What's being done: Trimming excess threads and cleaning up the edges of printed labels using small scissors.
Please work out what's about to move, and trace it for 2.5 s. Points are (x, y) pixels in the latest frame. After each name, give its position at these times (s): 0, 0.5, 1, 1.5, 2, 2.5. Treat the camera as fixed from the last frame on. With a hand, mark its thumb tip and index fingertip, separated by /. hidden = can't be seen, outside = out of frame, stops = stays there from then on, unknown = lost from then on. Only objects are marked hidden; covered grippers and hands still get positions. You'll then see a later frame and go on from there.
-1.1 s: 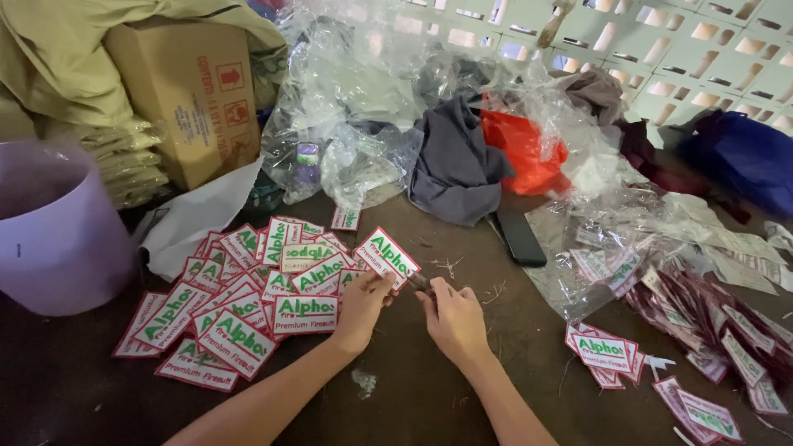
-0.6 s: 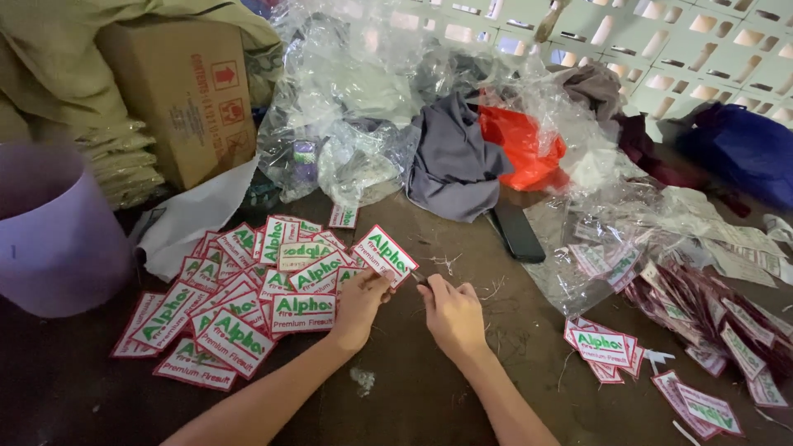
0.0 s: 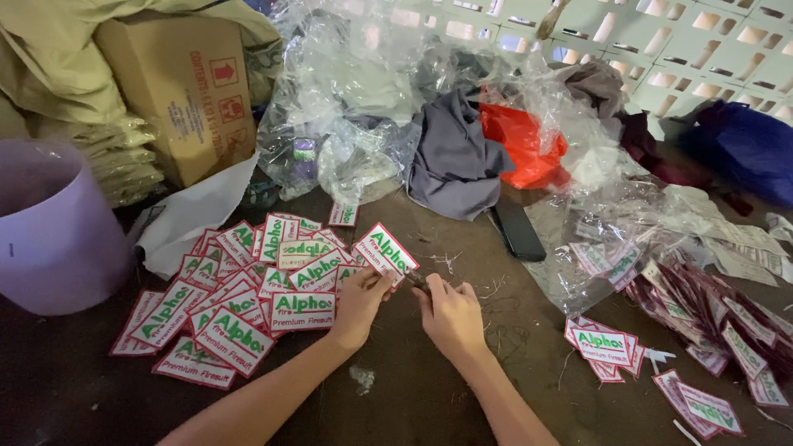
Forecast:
red-bordered Alpha label: (385, 254) (384, 256) (385, 257) (400, 274) (423, 293) (423, 297)
small dark thread scissors: (419, 281) (422, 278) (416, 285) (442, 283) (463, 285) (463, 287)
left hand: (394, 275)/(393, 271) (393, 276)/(392, 272) (393, 276)/(393, 278) (412, 295)/(404, 286) (374, 264)/(397, 268) (386, 270)/(405, 280)
right hand: (415, 292)/(428, 295) (421, 290)/(430, 296) (416, 293)/(424, 299) (423, 286)/(421, 296) (447, 296)/(450, 303) (443, 294)/(446, 305)

